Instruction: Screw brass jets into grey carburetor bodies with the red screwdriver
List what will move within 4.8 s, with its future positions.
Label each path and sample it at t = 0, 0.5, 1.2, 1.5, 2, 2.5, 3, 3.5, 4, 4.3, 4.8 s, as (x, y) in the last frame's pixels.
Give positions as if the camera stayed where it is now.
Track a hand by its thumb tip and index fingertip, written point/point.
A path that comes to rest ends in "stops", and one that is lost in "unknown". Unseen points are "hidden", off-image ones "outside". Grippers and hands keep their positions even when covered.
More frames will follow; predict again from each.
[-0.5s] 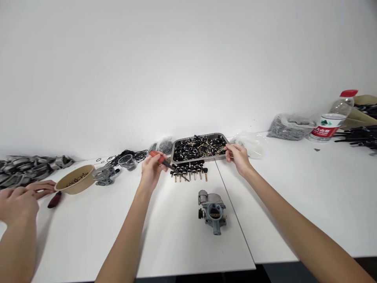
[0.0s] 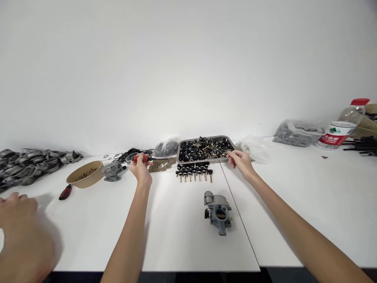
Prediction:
round brass plate: hidden hidden hidden hidden hidden hidden hidden hidden hidden (213, 147) (221, 171)
right hand: (227, 152)/(228, 158) (216, 143)/(215, 142) (208, 145)/(206, 145) (209, 144)/(208, 145) (210, 144)/(207, 146) (209, 144)/(207, 145) (208, 144)/(208, 147) (208, 143)/(207, 145) (212, 150)/(212, 151) (212, 151)/(212, 149) (220, 169)/(217, 168)

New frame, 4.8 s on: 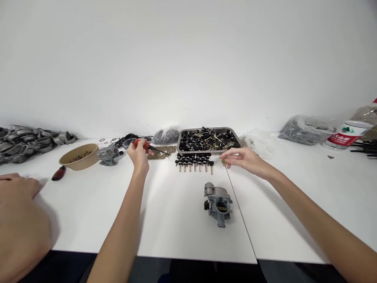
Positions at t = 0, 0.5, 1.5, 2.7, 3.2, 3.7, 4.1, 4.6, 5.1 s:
red-handled screwdriver: (149, 147) (152, 147) (154, 147) (155, 147) (155, 146) (159, 144) (188, 154) (189, 155) (187, 153)
round brass plate: (224, 162) (227, 167) (224, 193) (223, 205) stops
tiny brass screw: hidden hidden hidden hidden hidden (183, 154) (217, 175) (218, 177) (219, 172)
left hand: (145, 140)/(145, 141) (148, 140)/(148, 141) (151, 141)/(151, 141) (150, 141)/(150, 141) (150, 141)/(150, 141) (154, 139)/(154, 140) (183, 144)/(185, 147) (185, 145)/(186, 148) (179, 144)/(183, 146)
right hand: (225, 160)/(221, 159) (227, 168)/(225, 165) (229, 189)/(222, 189) (223, 203)/(215, 201) (224, 201)/(213, 198) (219, 176)/(216, 177) (215, 179)/(215, 173) (216, 180)/(216, 179) (220, 173)/(218, 171)

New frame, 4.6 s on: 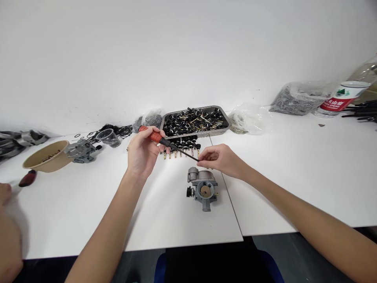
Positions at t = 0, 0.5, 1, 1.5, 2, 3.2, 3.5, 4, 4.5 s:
red-handled screwdriver: (163, 141) (160, 139) (159, 138) (162, 135) (163, 140) (153, 138) (151, 137) (147, 136) (149, 146)
tiny brass screw: (199, 161) (200, 156) (199, 156) (203, 146) (201, 156) hidden hidden hidden (198, 180)
left hand: (155, 129)/(158, 132) (148, 128)/(153, 131) (147, 126)/(153, 131) (150, 127)/(153, 128) (153, 126)/(158, 132) (140, 128)/(145, 131) (139, 128)/(145, 131) (135, 128)/(140, 130) (132, 128)/(139, 134)
right hand: (198, 164)/(199, 164) (202, 157)/(199, 155) (201, 156)/(199, 155) (205, 147)/(205, 146) (203, 155)/(201, 147) (184, 191)/(177, 183) (184, 192)/(179, 183) (183, 182)/(183, 172) (204, 213)/(182, 180)

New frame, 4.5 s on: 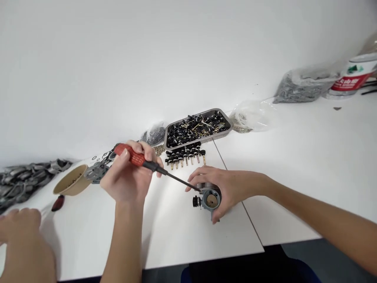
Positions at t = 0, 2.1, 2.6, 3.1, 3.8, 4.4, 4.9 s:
grey carburetor body: (209, 197) (215, 203) (215, 210) (216, 211) (213, 202) (213, 205) (214, 211)
red-handled screwdriver: (150, 164) (183, 196) (172, 199) (181, 198) (182, 194) (182, 187) (189, 191)
right hand: (215, 224)/(188, 192) (208, 196)/(194, 188) (208, 199)/(192, 186) (208, 196)/(192, 186) (209, 201)/(192, 188) stops

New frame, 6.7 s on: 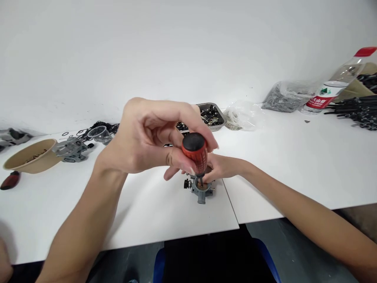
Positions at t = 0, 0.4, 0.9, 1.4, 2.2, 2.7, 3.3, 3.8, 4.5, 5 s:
red-handled screwdriver: (196, 156) (201, 148) (204, 153) (202, 142) (199, 141) (195, 146) (200, 149) (192, 150) (194, 149) (196, 145)
left hand: (201, 170)/(215, 143) (212, 164)/(226, 141) (216, 178)/(222, 153) (217, 153)/(222, 135) (211, 143)/(206, 125) (196, 144)/(212, 136) (215, 174)/(204, 145) (198, 155)/(212, 137) (228, 117)/(202, 136) unknown

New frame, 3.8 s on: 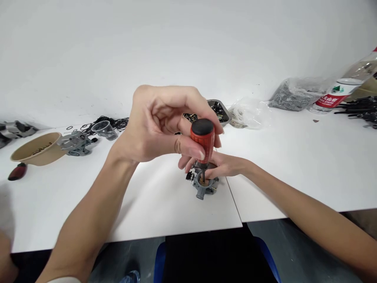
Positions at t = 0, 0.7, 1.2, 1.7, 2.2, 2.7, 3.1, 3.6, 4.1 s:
grey carburetor body: (203, 182) (204, 181) (205, 184) (205, 185) (203, 181) (204, 183) (260, 158) (325, 131) (329, 126)
red-handled screwdriver: (203, 145) (204, 143) (209, 138) (210, 134) (147, 144) (150, 151) (152, 151) (154, 151) (157, 152)
left hand: (209, 149)/(225, 131) (246, 109)/(213, 130) unknown
right hand: (203, 180)/(188, 171) (204, 178)/(188, 172) (200, 177)/(194, 171) (200, 178)/(193, 172) (199, 186)/(191, 165) (213, 189)/(208, 184) (279, 160)/(261, 156) (353, 120)/(337, 126) (353, 107)/(331, 113)

